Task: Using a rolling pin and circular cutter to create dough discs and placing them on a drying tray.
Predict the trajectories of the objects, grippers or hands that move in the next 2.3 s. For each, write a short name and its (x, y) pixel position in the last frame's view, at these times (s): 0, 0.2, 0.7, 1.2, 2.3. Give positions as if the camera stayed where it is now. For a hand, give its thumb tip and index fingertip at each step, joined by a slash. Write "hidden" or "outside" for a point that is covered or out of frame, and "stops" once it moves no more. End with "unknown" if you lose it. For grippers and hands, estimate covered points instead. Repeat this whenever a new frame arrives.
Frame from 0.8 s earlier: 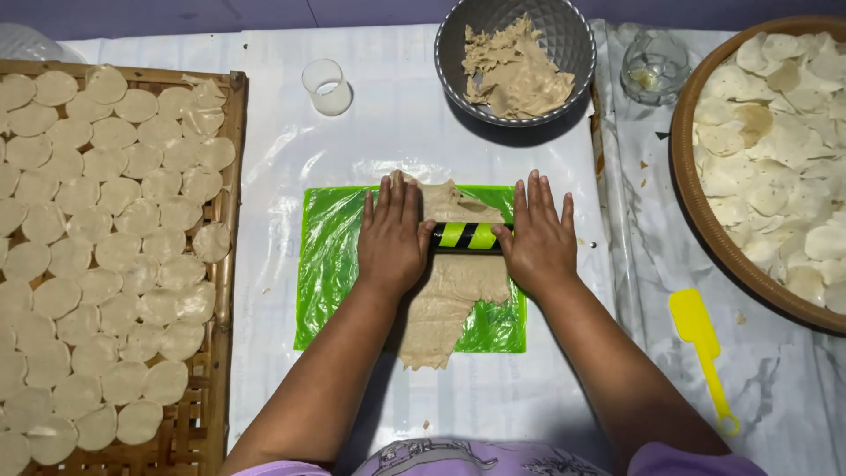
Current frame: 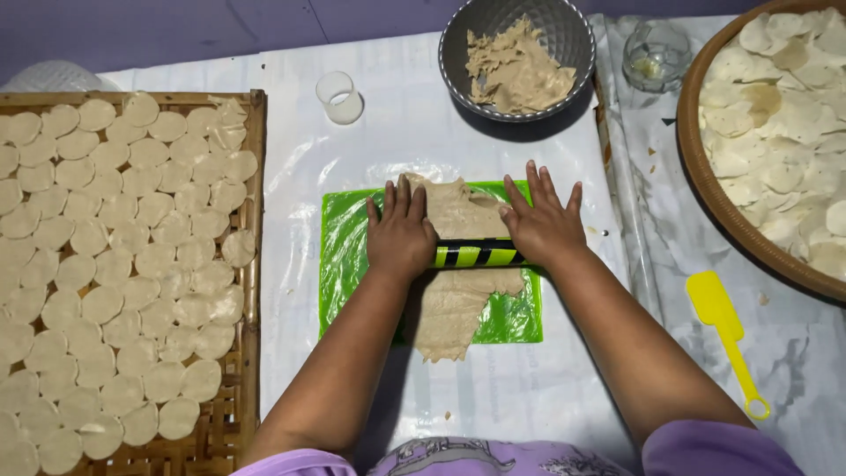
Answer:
green and black striped rolling pin: (473, 254) (471, 261) (480, 283) (479, 307) (469, 326)
left hand: (427, 221)/(421, 190) (424, 238)/(419, 206) (434, 227)/(412, 190) (431, 275)/(426, 232) (419, 335)/(421, 303)
right hand: (502, 206)/(510, 180) (501, 224)/(508, 199) (519, 211)/(539, 179) (512, 257)/(518, 230) (504, 343)/(517, 299)

